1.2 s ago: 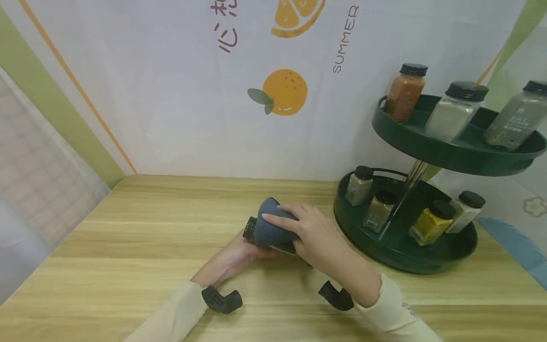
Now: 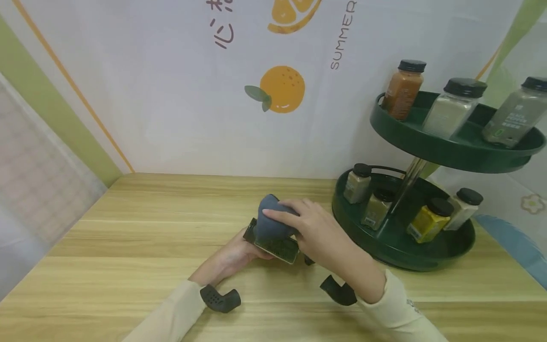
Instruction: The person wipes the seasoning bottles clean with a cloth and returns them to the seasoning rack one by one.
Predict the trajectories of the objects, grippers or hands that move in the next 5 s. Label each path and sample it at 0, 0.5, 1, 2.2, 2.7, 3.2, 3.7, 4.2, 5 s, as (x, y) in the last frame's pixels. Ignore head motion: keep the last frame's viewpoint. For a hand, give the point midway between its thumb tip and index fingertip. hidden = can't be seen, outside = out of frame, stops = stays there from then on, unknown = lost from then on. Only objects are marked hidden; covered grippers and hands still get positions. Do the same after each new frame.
green herb seasoning bottle with black cap: (273, 244) (256, 225) (266, 227) (262, 220) (276, 245) (262, 225) (274, 243) (257, 218) (264, 230)
dark blue cloth: (273, 219) (277, 229) (298, 223) (299, 217) (273, 225) (295, 227) (270, 220) (282, 226) (285, 217)
left hand: (270, 237) (263, 234) (265, 232) (258, 217) (268, 235) (258, 229) (266, 230) (255, 223) (263, 226)
right hand: (277, 221) (281, 235) (300, 222) (302, 214) (278, 225) (299, 226) (276, 225) (286, 231) (290, 217)

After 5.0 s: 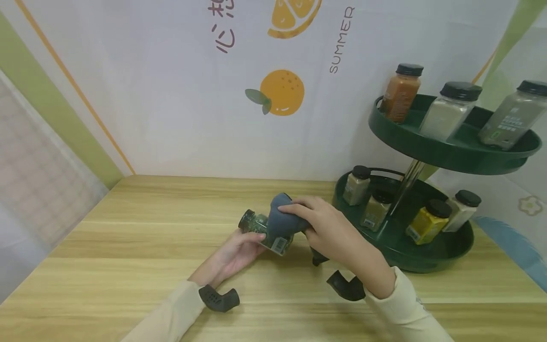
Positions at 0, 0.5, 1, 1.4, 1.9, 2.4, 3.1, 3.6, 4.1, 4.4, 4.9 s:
green herb seasoning bottle with black cap: (264, 231) (258, 223) (257, 220) (255, 221) (250, 215) (248, 217) (256, 215) (259, 225) (246, 216) (249, 215) (259, 225)
dark blue cloth: (285, 218) (276, 224) (296, 216) (274, 225) (286, 216) (271, 214) (291, 211) (274, 209) (275, 214) (289, 213) (278, 208)
left hand: (263, 227) (262, 226) (255, 218) (260, 224) (242, 211) (248, 213) (244, 212) (253, 218) (240, 212) (239, 211) (250, 216)
right hand: (289, 218) (279, 228) (297, 218) (277, 227) (289, 214) (272, 215) (293, 213) (275, 210) (274, 216) (289, 214) (281, 213)

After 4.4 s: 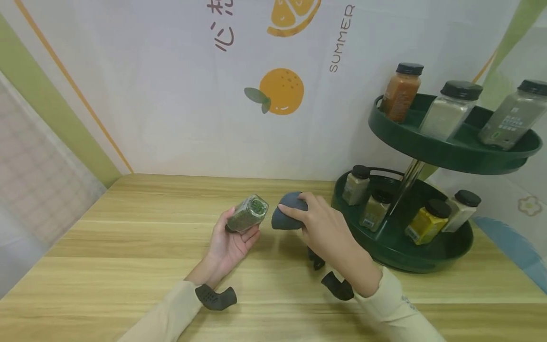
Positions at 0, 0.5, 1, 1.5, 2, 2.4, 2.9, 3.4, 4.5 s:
green herb seasoning bottle with black cap: (248, 215) (258, 225) (250, 217) (258, 220) (252, 218) (256, 213) (268, 227) (267, 233) (270, 236)
dark blue cloth: (288, 213) (277, 208) (282, 214) (294, 199) (279, 210) (300, 205) (285, 207) (281, 214) (283, 217)
left hand: (238, 211) (249, 216) (241, 212) (249, 215) (243, 211) (248, 213) (261, 231) (268, 235) (270, 237)
right hand: (288, 213) (280, 212) (284, 221) (294, 205) (281, 215) (302, 208) (285, 209) (285, 217) (286, 216)

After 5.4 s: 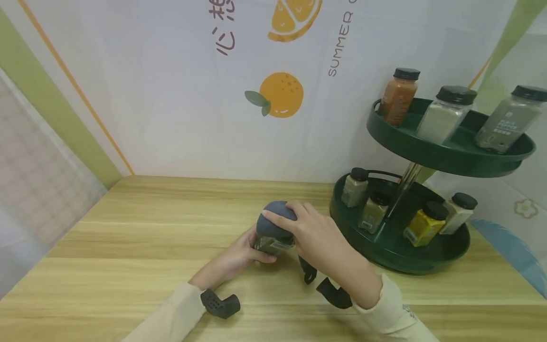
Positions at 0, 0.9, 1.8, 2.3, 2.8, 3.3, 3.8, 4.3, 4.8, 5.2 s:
green herb seasoning bottle with black cap: (272, 244) (270, 231) (263, 226) (269, 229) (267, 230) (270, 241) (268, 234) (273, 232) (270, 239) (271, 233)
dark blue cloth: (276, 220) (296, 203) (308, 211) (295, 208) (293, 216) (274, 219) (289, 219) (296, 207) (285, 221) (298, 219)
left hand: (273, 238) (267, 238) (263, 230) (269, 231) (268, 235) stops
right hand: (278, 224) (296, 206) (308, 211) (295, 205) (297, 215) (279, 216) (295, 219) (296, 210) (288, 220) (303, 216)

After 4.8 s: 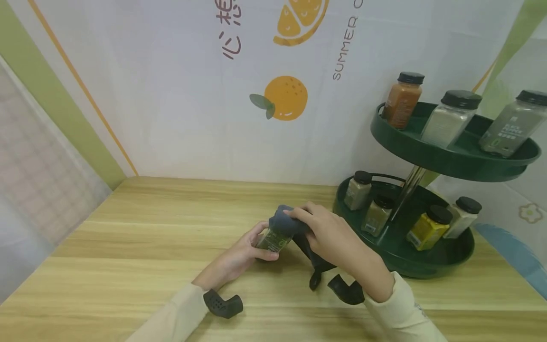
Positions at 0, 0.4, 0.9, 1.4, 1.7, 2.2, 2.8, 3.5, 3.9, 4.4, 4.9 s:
green herb seasoning bottle with black cap: (273, 240) (275, 235) (275, 240) (262, 218) (246, 195) (234, 188) (256, 182) (291, 181) (297, 184) (308, 186) (321, 191)
dark blue cloth: (289, 223) (302, 221) (290, 216) (296, 214) (301, 209) (287, 236) (302, 256) stops
left hand: (274, 240) (273, 239) (274, 238) (259, 212) (241, 194) (225, 183) (253, 172) (289, 171) (295, 175) (305, 179) (315, 184)
right hand: (292, 222) (307, 219) (294, 212) (296, 213) (300, 210) (286, 236) (305, 230) (337, 224) (338, 230) (332, 222) (341, 235)

